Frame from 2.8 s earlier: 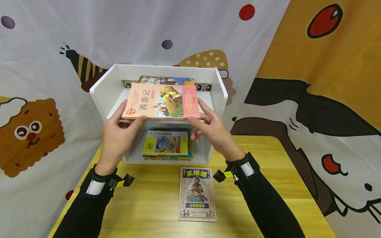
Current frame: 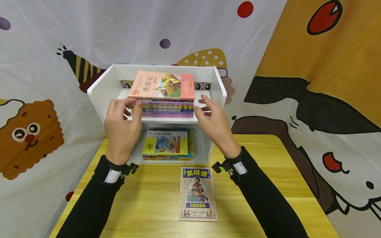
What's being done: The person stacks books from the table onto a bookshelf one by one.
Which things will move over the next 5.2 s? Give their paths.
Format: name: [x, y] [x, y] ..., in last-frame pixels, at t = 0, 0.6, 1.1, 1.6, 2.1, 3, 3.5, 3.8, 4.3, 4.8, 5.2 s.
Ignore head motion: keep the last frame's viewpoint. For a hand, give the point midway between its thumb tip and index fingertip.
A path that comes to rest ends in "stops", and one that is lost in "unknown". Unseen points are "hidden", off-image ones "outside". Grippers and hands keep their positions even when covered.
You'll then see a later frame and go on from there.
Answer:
beige book with blue and yellow title: [198, 194] [198, 194] [198, 194] [197, 194] [197, 193] [192, 181] [191, 180] [195, 180] [199, 181] [195, 179] [189, 166]
left hand: [140, 103] [177, 158] [182, 178] [185, 177] [190, 175] [181, 164] [180, 164] [179, 162] [179, 157] [179, 159] [167, 152]
right hand: [199, 101] [207, 159] [210, 180] [209, 182] [210, 179] [212, 175] [207, 176] [211, 173] [213, 169] [212, 169] [222, 159]

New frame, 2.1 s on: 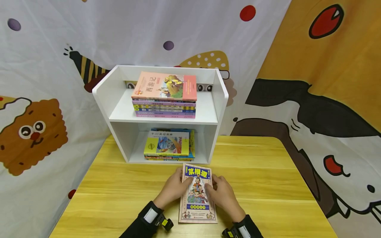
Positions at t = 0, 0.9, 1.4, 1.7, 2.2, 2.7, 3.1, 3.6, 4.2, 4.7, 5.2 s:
beige book with blue and yellow title: [198, 192] [193, 180] [193, 179] [196, 179] [200, 180] [197, 177] [191, 164] [186, 157] [173, 153] [170, 152] [169, 151]
left hand: [191, 175] [182, 164] [182, 164] [180, 162] [181, 157] [180, 159] [169, 151] [161, 152] [151, 150] [150, 150] [153, 157]
right hand: [211, 180] [213, 176] [208, 177] [212, 173] [214, 169] [213, 169] [223, 160] [216, 166] [199, 156] [192, 153] [189, 160]

